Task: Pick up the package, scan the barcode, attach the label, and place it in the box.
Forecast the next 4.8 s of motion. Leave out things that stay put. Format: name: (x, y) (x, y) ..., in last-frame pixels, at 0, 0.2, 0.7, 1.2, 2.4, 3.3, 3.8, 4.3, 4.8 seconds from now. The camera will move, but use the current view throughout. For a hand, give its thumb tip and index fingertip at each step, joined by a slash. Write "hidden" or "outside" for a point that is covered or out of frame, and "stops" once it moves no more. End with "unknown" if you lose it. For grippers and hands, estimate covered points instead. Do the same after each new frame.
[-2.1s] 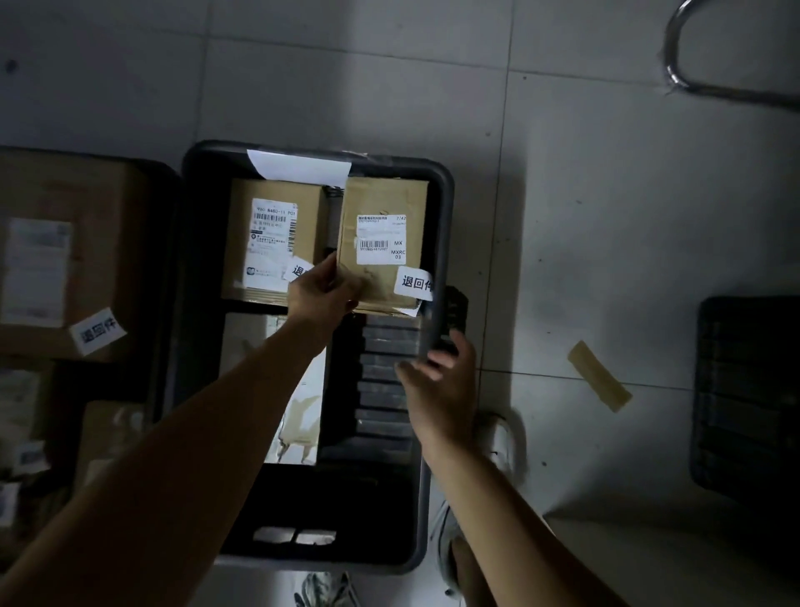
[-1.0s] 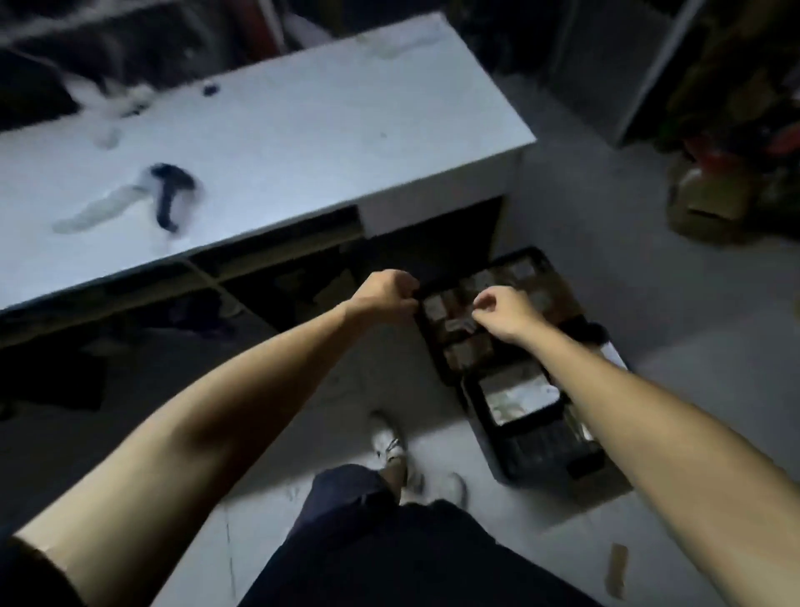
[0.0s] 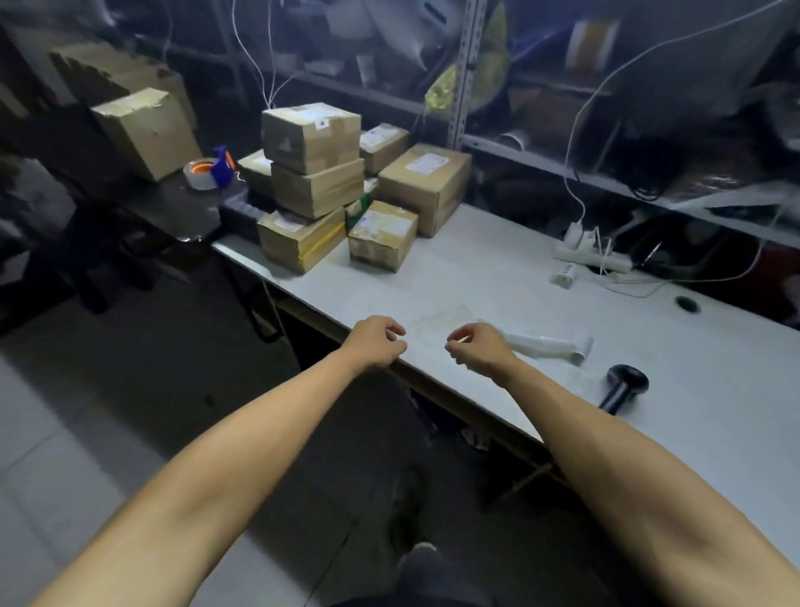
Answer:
small cardboard box with shiny tape and blue-marked label: (382, 235) (382, 235) (385, 224) (429, 242) (458, 249) (452, 250) stops
black handheld barcode scanner: (621, 387) (621, 387) (621, 387) (621, 387) (508, 221) (503, 209) (501, 213) (490, 217) (508, 205)
left hand: (405, 343)/(402, 333) (395, 286)/(390, 279) (381, 226)/(352, 222) (420, 240)/(405, 224) (443, 241)/(435, 226) (437, 242)/(431, 225) stops
right hand: (449, 347)/(447, 347) (433, 296)/(431, 298) (398, 237)/(408, 229) (465, 251)/(461, 261) (498, 223)/(503, 229) (493, 210)/(500, 216) (492, 215)/(498, 219) (482, 218)/(488, 226) (496, 203)/(503, 212)

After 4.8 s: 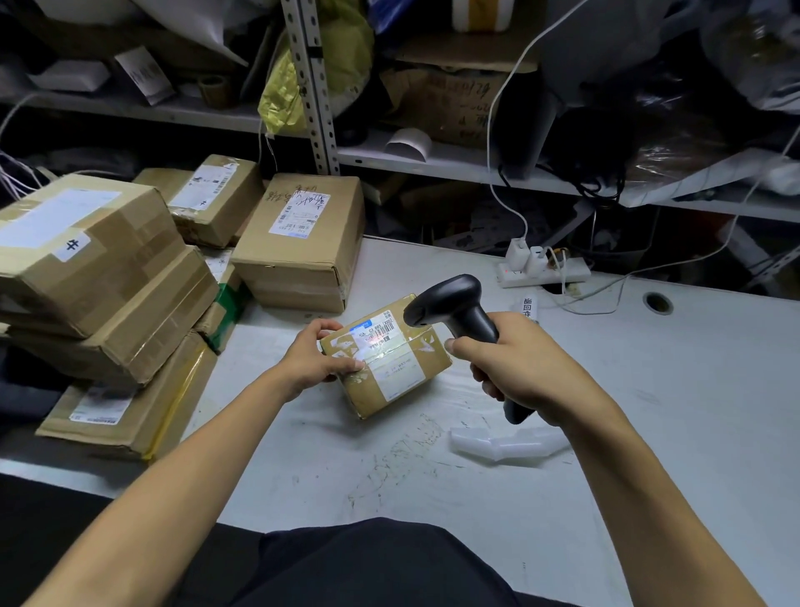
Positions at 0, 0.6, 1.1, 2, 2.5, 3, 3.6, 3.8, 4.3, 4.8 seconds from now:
black handheld barcode scanner: (468, 325) (491, 320) (500, 317) (651, 502) stops
curled white strip of sticker labels: (506, 444) (506, 444) (506, 444) (585, 419) (575, 417) (501, 411) (483, 421) (481, 429) (478, 441) (467, 467)
white return sticker with black characters: hidden hidden hidden hidden hidden hidden hidden hidden (431, 352) (409, 359)
left hand: (362, 370)/(343, 333) (361, 369)/(343, 333) (360, 369)/(343, 335) (558, 449)/(571, 395) (596, 425)/(601, 383) (515, 405)/(519, 350) (502, 385)/(507, 366) (504, 394)/(510, 388) (415, 353)/(423, 372) (399, 369)/(398, 350)
right hand: (454, 343)/(471, 357) (473, 337)/(501, 353) (481, 334)/(510, 348) (628, 489)/(645, 509) (624, 421)/(615, 417) (519, 378)/(509, 371) (513, 383)/(504, 378) (509, 384)/(510, 388) (494, 409)/(522, 407) (415, 368)/(420, 368)

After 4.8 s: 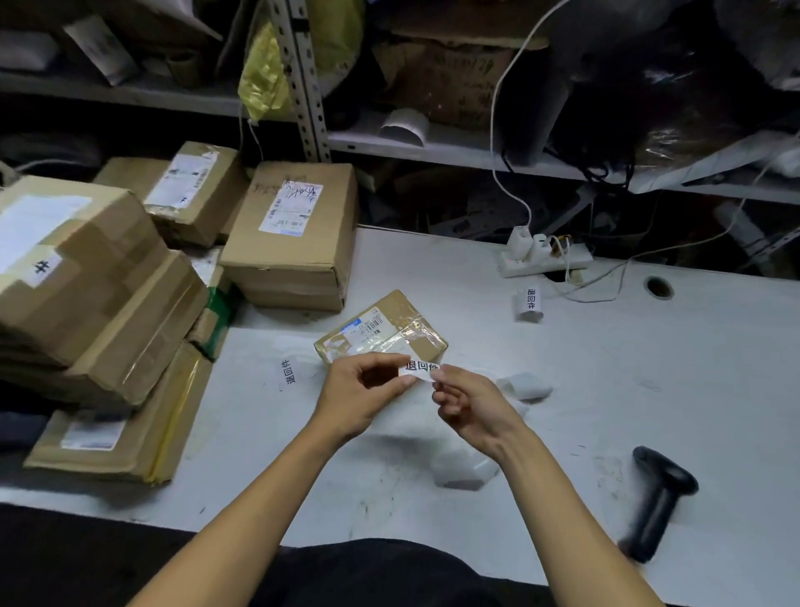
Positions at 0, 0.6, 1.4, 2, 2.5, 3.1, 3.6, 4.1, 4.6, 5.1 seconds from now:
small cardboard box with shiny tape and blue-marked label: (380, 338) (380, 338) (527, 385) outside outside outside outside outside outside hidden
white return sticker with black characters: (421, 369) (409, 343) (581, 397) outside outside outside outside outside hidden hidden
left hand: (412, 381)/(410, 361) (400, 350)/(391, 319) (548, 455)/(531, 337) outside outside outside outside outside outside outside
right hand: (428, 377)/(433, 377) (414, 344)/(417, 352) (559, 397)/(593, 382) outside outside outside outside outside outside outside

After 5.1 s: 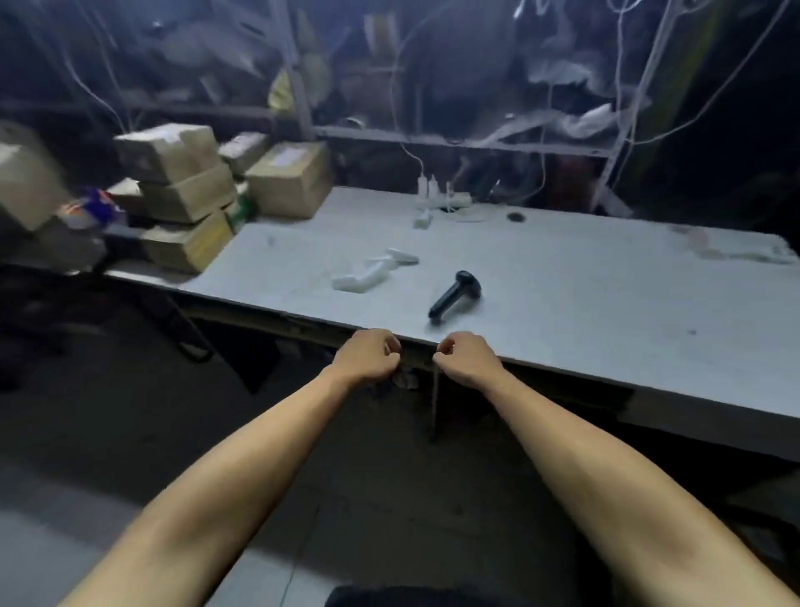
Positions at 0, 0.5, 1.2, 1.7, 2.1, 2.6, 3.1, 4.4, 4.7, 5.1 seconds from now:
medium cardboard box with large white label: (166, 151) (166, 151) (151, 125) (169, 99) (285, 157) (367, 205) (367, 195) (346, 208) (339, 208) (339, 208)
black handheld barcode scanner: (455, 294) (455, 294) hidden hidden hidden (458, 298) (418, 195) (430, 221) (452, 277) (448, 257)
left hand: (394, 357)/(399, 353) (281, 256)/(295, 260) (173, 146)/(117, 120) (190, 140)/(134, 106) (264, 151)/(264, 154) (349, 201)/(351, 200) (352, 191)/(345, 191) (331, 201)/(325, 203) (375, 225)/(389, 202) (403, 253)/(412, 249)
right hand: (437, 359)/(436, 359) (327, 262)/(327, 264) (198, 160)/(199, 166) (177, 114)/(218, 124) (300, 160)/(312, 161) (438, 277)/(455, 292) (403, 185)/(402, 192) (413, 204)/(415, 214) (439, 256)/(438, 268) (429, 246)/(436, 239)

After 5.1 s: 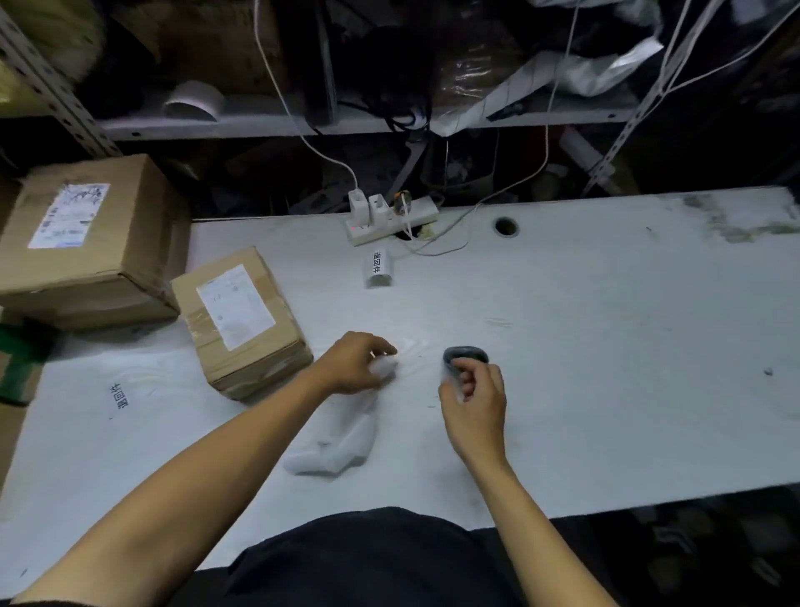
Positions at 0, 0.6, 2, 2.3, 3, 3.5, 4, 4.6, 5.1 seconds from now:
medium cardboard box with large white label: (241, 323) (241, 323) (241, 323) (241, 323) (230, 316) (392, 303) outside outside outside
black handheld barcode scanner: (465, 365) (470, 386) stops
curled white strip of sticker labels: (350, 423) (334, 418) (362, 417) (367, 425) stops
white return sticker with black characters: hidden hidden (339, 355) (292, 359) (284, 321) (441, 360) outside outside outside
left hand: (387, 373)/(394, 352) (365, 360)/(367, 336) (322, 352)/(330, 350) (290, 358)/(288, 365) (230, 347)/(207, 327) (378, 364)/(364, 292) outside outside outside
right hand: (446, 379)/(453, 360) (386, 354)/(391, 344) (363, 374)/(376, 372) (321, 336)/(320, 382) (256, 334)/(303, 313) (398, 366)/(452, 327) outside outside outside

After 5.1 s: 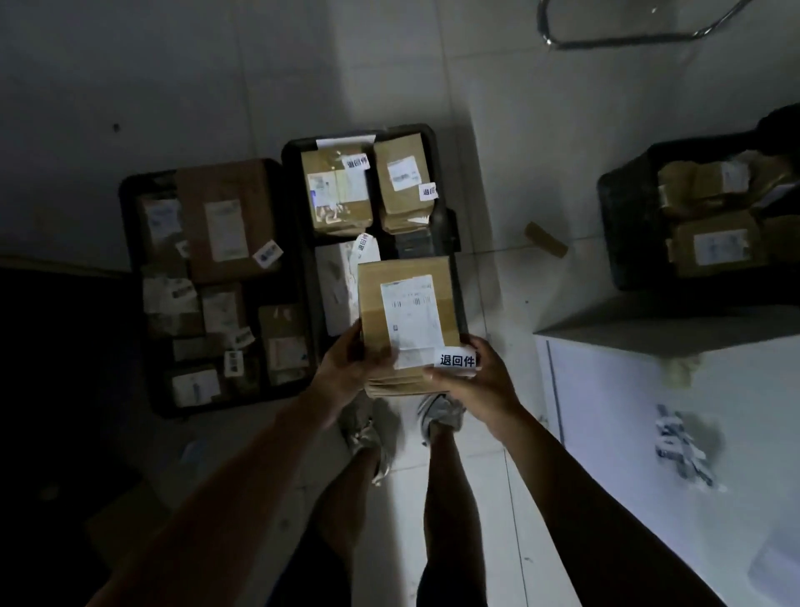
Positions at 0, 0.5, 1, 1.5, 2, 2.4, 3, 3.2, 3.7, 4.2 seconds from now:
medium cardboard box with large white label: (410, 324) (410, 261) (413, 264) (413, 264) (413, 264) hidden hidden hidden hidden hidden
white return sticker with black characters: (456, 359) (437, 284) (438, 281) hidden hidden hidden hidden hidden hidden hidden
left hand: (401, 361)/(382, 324) (399, 291)/(390, 269) (399, 283)/(393, 275) (345, 387)/(344, 371) unknown
right hand: (421, 373)/(451, 340) (416, 291)/(434, 292) (413, 301)/(415, 301) (415, 362)/(410, 373) unknown

